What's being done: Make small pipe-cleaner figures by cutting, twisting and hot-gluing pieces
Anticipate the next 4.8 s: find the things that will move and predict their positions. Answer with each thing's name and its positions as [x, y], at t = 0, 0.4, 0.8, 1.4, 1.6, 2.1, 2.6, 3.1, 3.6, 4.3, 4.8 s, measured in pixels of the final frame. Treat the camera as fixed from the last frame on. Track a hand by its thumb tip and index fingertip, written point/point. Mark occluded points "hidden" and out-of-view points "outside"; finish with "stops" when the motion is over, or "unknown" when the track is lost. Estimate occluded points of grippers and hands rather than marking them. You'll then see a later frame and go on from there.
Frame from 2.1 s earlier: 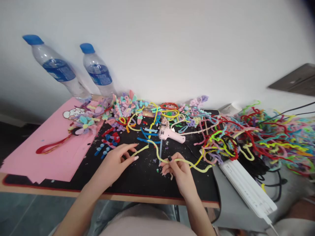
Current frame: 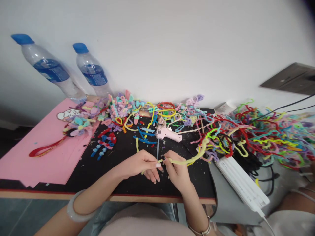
long pale yellow pipe cleaner: [189, 161] [199, 174] [202, 176] [199, 152] [194, 157] [178, 157] [174, 158] [175, 160] [178, 162] [177, 162] [175, 165]
short pale yellow pipe cleaner piece: [137, 145] [137, 145] [137, 145] [137, 148] [141, 146] [151, 147] [151, 147] [152, 146] [154, 145] stops
left hand: [162, 164]/[162, 173] [160, 170]/[157, 177] [157, 162]/[154, 169] [138, 146]/[135, 145] [143, 145]/[142, 147] [154, 146]/[158, 144] [155, 146]/[153, 153] [157, 147]/[156, 153] [161, 153]/[161, 160] [161, 154]/[163, 160] [160, 153]/[159, 161]
right hand: [166, 158]/[165, 166] [174, 159]/[170, 165] [178, 158]/[174, 162] [183, 150]/[181, 159] [179, 150]/[177, 159] [166, 153]/[165, 165] [160, 155]/[158, 161] [159, 158]/[157, 162] [160, 157]/[159, 162] [160, 157]/[162, 165] [167, 159]/[165, 155]

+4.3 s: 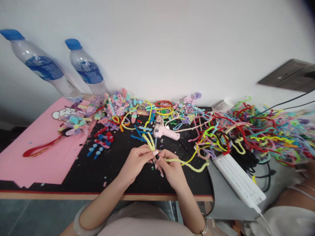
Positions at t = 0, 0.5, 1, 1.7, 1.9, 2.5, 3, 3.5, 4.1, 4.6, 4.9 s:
long pale yellow pipe cleaner: [174, 160] [172, 163] [158, 181] [159, 181] [160, 183] [162, 181] [164, 165] [171, 154] [169, 156] [176, 143] [171, 145]
short pale yellow pipe cleaner piece: [148, 142] [150, 142] [156, 147] [158, 148] [158, 150] [159, 151] [147, 139] [150, 142] [158, 172] [140, 138] [135, 136]
left hand: [158, 152]/[159, 158] [157, 151]/[156, 159] [156, 158]/[151, 165] [160, 160]/[153, 170] [159, 161]/[153, 172] [161, 164]/[159, 169] [155, 150]/[150, 158] [157, 152]/[150, 160] [160, 187]/[150, 188] [141, 147]/[133, 157] [141, 146]/[136, 147]
right hand: [157, 156]/[159, 163] [164, 157]/[162, 154] [162, 151]/[159, 152] [155, 147]/[159, 156] [155, 149]/[160, 157] [158, 144]/[164, 154] [157, 165]/[161, 160] [166, 154]/[170, 167] [164, 162]/[168, 171] [171, 140]/[173, 151] [166, 141]/[169, 153]

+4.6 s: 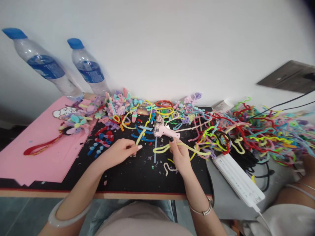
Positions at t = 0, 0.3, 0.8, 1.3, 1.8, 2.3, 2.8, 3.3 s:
long pale yellow pipe cleaner: [176, 142] [172, 145] [170, 147] [153, 124] [144, 120] [144, 116] [142, 116] [141, 118]
short pale yellow pipe cleaner piece: [140, 138] [135, 135] [132, 139] stops
red and yellow scissors: [159, 107] [159, 107] [159, 107] [159, 107] [158, 104] [179, 108] [179, 106] [158, 132]
left hand: [142, 146]/[134, 156] [142, 146]/[136, 146] [154, 155]/[151, 163] [141, 140]/[143, 147] [134, 128]/[138, 132] [134, 123]/[136, 129] [133, 124]/[138, 128] [132, 126]/[136, 123]
right hand: [172, 139]/[174, 150] [167, 141]/[169, 153] [160, 143]/[162, 155] [164, 130]/[160, 128] [166, 106]/[163, 104] [186, 108]/[188, 107] [181, 110]/[188, 112] [160, 139]/[166, 138]

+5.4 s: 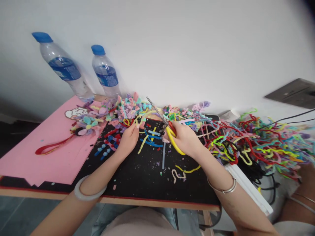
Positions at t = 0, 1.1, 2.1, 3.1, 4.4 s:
long pale yellow pipe cleaner: [147, 115] [165, 147] [151, 117] [162, 131] hidden
red and yellow scissors: [166, 125] [177, 136] hidden [173, 158] [160, 109]
left hand: [140, 125]/[143, 129] [162, 151]/[161, 159] [149, 137]/[151, 142] [150, 142]/[152, 147] [142, 126]/[145, 128]
right hand: [164, 133]/[171, 133] [166, 144]/[172, 144] unknown

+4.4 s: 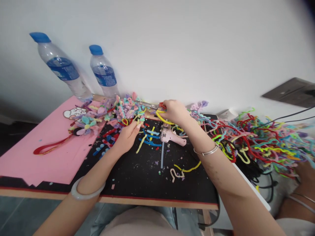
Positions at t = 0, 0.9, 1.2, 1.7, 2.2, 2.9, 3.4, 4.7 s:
long pale yellow pipe cleaner: hidden hidden [180, 123] [189, 104] [184, 107] stops
pair of short yellow pipe cleaner pieces: [139, 123] [142, 125] [142, 126] [145, 129] [151, 133] [157, 145] [158, 144] [154, 142]
left hand: [140, 126]/[144, 128] [144, 129]/[143, 128] [145, 129]/[144, 128] [145, 131]/[145, 130] [149, 136]/[149, 135] [153, 145]/[154, 145] [152, 143]/[154, 143] [150, 136]/[146, 143]
right hand: [159, 112]/[164, 110] [199, 117]/[190, 110] [181, 127]/[179, 125] [203, 104]/[199, 104] [196, 118]/[193, 116] [164, 145]/[163, 147] [167, 142]/[166, 146] [161, 147]/[163, 153]

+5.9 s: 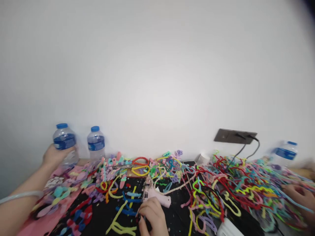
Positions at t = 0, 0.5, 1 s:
water bottle with blue cap and label: [65, 144] [82, 167] [120, 221]
right hand: [142, 218]/[138, 220] [152, 201]/[146, 192] [138, 178]/[146, 192]

